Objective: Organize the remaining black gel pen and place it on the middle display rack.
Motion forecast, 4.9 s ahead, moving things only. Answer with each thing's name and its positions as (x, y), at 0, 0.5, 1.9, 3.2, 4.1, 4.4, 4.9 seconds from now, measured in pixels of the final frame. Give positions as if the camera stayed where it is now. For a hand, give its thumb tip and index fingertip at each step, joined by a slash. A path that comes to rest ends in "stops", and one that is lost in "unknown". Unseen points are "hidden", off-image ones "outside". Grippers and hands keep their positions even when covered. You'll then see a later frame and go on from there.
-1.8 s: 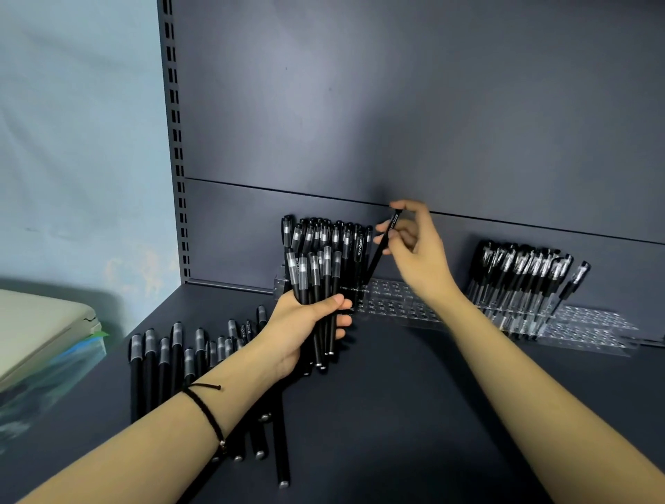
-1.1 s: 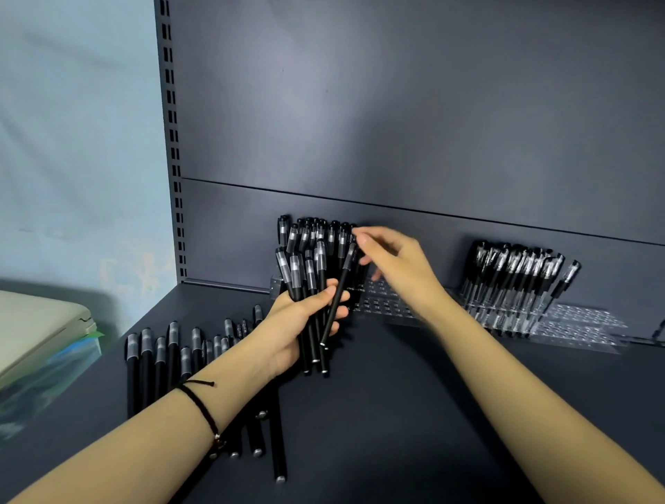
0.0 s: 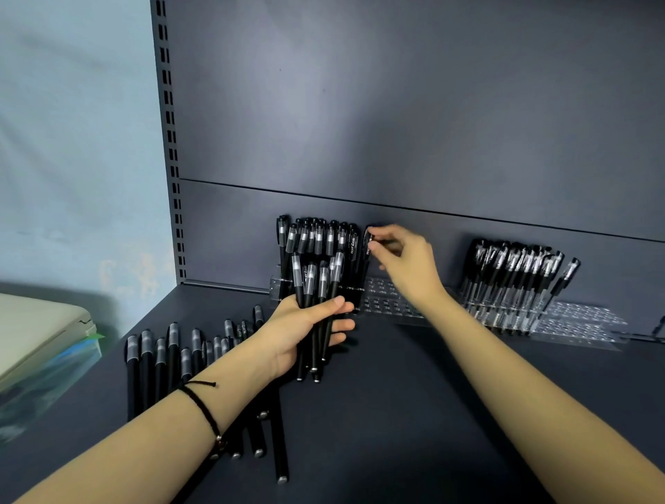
black gel pen: (331, 303) (343, 292) (379, 262) hidden hidden hidden hidden
black gel pen: hidden hidden (339, 305) (341, 298) (374, 268) hidden hidden
black gel pen: hidden hidden hidden hidden (335, 317) (335, 314) (410, 238)
left hand: (345, 300)/(349, 300) (349, 301)/(350, 297) (349, 295)/(358, 295) (344, 287)/(358, 289) (347, 292)/(349, 297) (347, 294)/(349, 292) (340, 297)/(336, 306)
right hand: (371, 240)/(367, 231) (351, 257)/(354, 241) (345, 271)/(345, 259) (356, 254)/(356, 243) (385, 228)/(383, 231) (344, 267)/(348, 258) (426, 211)/(428, 194)

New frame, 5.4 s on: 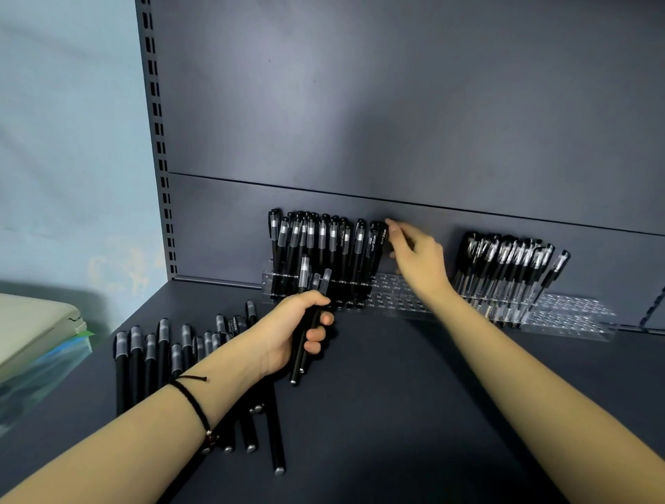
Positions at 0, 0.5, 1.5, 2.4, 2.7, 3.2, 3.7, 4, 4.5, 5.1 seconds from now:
bunch of black gel pens: (308, 320) (308, 315) (309, 322) (310, 320) (305, 317) (306, 331) (312, 332) (319, 323) (315, 332) hidden
black gel pen: (315, 320) (325, 304) (397, 241) hidden hidden hidden hidden hidden hidden hidden
black gel pen: hidden hidden (316, 325) (330, 315) (340, 297) (394, 242) (380, 267) hidden hidden hidden
black gel pen: hidden hidden hidden hidden hidden hidden (319, 327) (328, 318) (345, 301) (421, 229)
left hand: (332, 302)/(324, 308) (337, 284)/(335, 283) (326, 302)/(324, 308) (348, 296)/(347, 291) (339, 289)/(340, 291) (331, 283)/(334, 301) (336, 301)/(341, 307) (337, 288)/(351, 294) (340, 294)/(354, 306) (336, 300)/(347, 314)
right hand: (392, 226)/(385, 220) (340, 254)/(345, 249) (405, 214)/(419, 203) (341, 265)/(340, 251) (363, 244)/(377, 231) (404, 210)/(422, 202) (388, 237)/(388, 232) (358, 254)/(363, 252) (358, 264)/(367, 255) (444, 202)/(455, 188)

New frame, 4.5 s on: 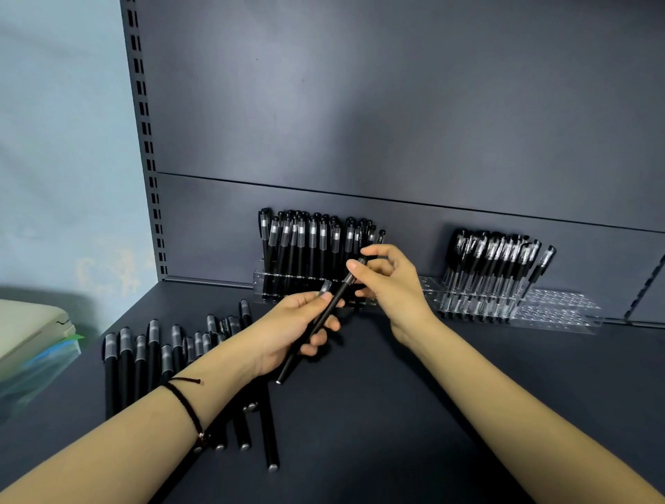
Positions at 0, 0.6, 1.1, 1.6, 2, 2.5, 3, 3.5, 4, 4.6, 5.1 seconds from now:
black gel pen: (336, 298) (410, 227) (397, 235) (380, 256) hidden hidden hidden hidden hidden hidden hidden
black gel pen: (303, 333) (299, 336) (298, 335) (300, 335) (316, 310) (397, 243) (375, 262) (381, 259) stops
bunch of black gel pens: hidden hidden hidden hidden hidden hidden hidden hidden (246, 377) (267, 359) (288, 344)
left hand: (331, 292)/(345, 304) (327, 298)/(338, 312) (323, 295)/(327, 310) (323, 305)/(325, 313) (329, 280)/(346, 280) (357, 349)/(349, 308) (351, 353)/(349, 320) (338, 345)/(335, 327) (206, 360)/(236, 321) (198, 362)/(211, 327) (241, 300)/(239, 285)
right hand: (349, 262)/(357, 252) (432, 199)/(443, 185) (409, 210)/(417, 201) (394, 229)/(393, 218) (361, 234)/(354, 235) (407, 202)/(416, 193) (379, 231)/(383, 226) (375, 283)/(370, 286) (270, 362)/(287, 339) (229, 363)/(271, 342) (246, 343)/(277, 342)

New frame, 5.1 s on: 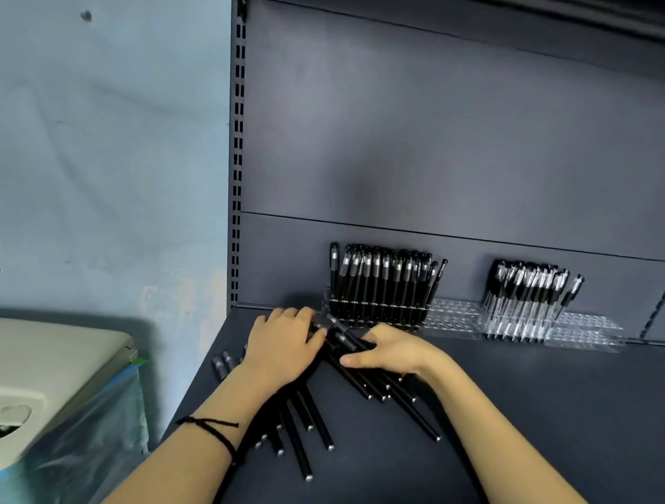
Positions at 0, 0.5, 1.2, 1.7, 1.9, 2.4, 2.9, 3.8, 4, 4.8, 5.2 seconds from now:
bunch of black gel pens: (369, 364) (365, 339) (333, 324) (291, 336) (321, 350) (332, 368) (299, 336) (291, 337) (290, 334) (320, 344) (346, 313)
black gel pen: (407, 405) (390, 390) (376, 399) (383, 373) (374, 352) (349, 347) hidden hidden hidden hidden hidden
small bunch of black gel pens: hidden hidden hidden hidden hidden hidden (357, 372) (379, 372) (372, 363) (348, 363) hidden
left hand: (324, 324)/(314, 310) (305, 291)/(317, 311) (329, 289)/(335, 295) (297, 289)/(299, 297) (350, 318)/(357, 324) (372, 328)/(374, 331) (325, 291)/(323, 302) (313, 301)/(312, 308) (306, 301)/(311, 303) (344, 308)/(352, 314) (381, 306)/(368, 288)
right hand: (335, 362)/(356, 362) (348, 320)/(344, 334) (323, 341)/(333, 350) (351, 324)/(343, 319) (369, 302)/(356, 297) (363, 292)/(370, 268) (351, 306)/(346, 310) (354, 375)/(379, 368) (354, 361)/(374, 367) (327, 331)/(351, 360) (403, 257)/(385, 241)

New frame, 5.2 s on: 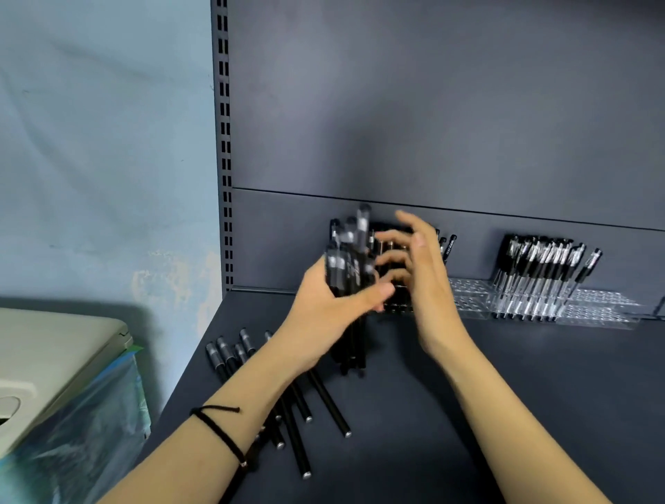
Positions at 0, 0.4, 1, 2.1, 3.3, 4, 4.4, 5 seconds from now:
bunch of black gel pens: (349, 294) (349, 298) (358, 311) (437, 303) (425, 319) (415, 317) stops
black gel pen: hidden hidden hidden hidden (442, 297) (470, 246) (445, 265) hidden
black gel pen: hidden hidden hidden hidden hidden hidden (429, 310) (447, 289)
left hand: (388, 286)/(373, 267) (383, 286)/(381, 273) (390, 325)/(382, 322) (464, 283)/(458, 285) (450, 295)/(451, 291) (435, 286)/(434, 293) (436, 289)/(438, 293) (441, 289)/(449, 294)
right hand: (413, 231)/(392, 214) (389, 238)/(362, 209) (372, 256)/(340, 253) (464, 256)/(461, 256) (442, 275)/(443, 269) (477, 229)/(485, 207) (457, 248)/(447, 234) (456, 251)/(460, 239)

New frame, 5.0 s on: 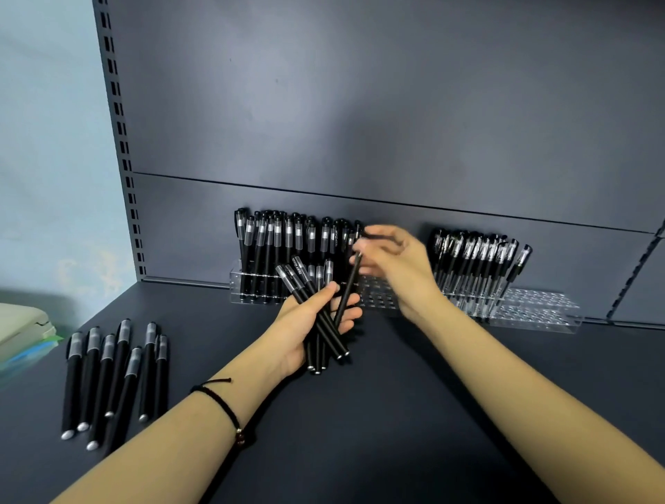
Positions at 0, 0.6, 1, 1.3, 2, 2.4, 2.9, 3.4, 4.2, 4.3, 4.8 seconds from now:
black gel pen: (349, 284) (375, 244) (370, 260) hidden hidden hidden hidden hidden hidden hidden hidden
black gel pen: hidden hidden (330, 310) (339, 301) (399, 186) (386, 216) (372, 248) hidden hidden hidden hidden
black gel pen: hidden hidden hidden hidden hidden hidden hidden (336, 306) (395, 235) (387, 241) (367, 264)
left hand: (339, 283)/(349, 289) (346, 288)/(346, 292) (342, 293)/(347, 297) (349, 288)/(355, 288) (346, 285)/(355, 285) (349, 286)/(356, 286) (351, 287)/(359, 288) (349, 284)/(354, 293) (343, 284)/(350, 281) (344, 284)/(351, 278) (343, 283)/(350, 275)
right hand: (359, 243)/(365, 230) (381, 212)/(386, 207) (379, 217)/(374, 219) (337, 249)/(340, 252) (424, 154)/(432, 141) (400, 181)/(404, 172) (382, 211)/(382, 206) (348, 239)/(346, 246) (399, 199)/(410, 193) (392, 205)/(403, 199) (381, 221)/(372, 233)

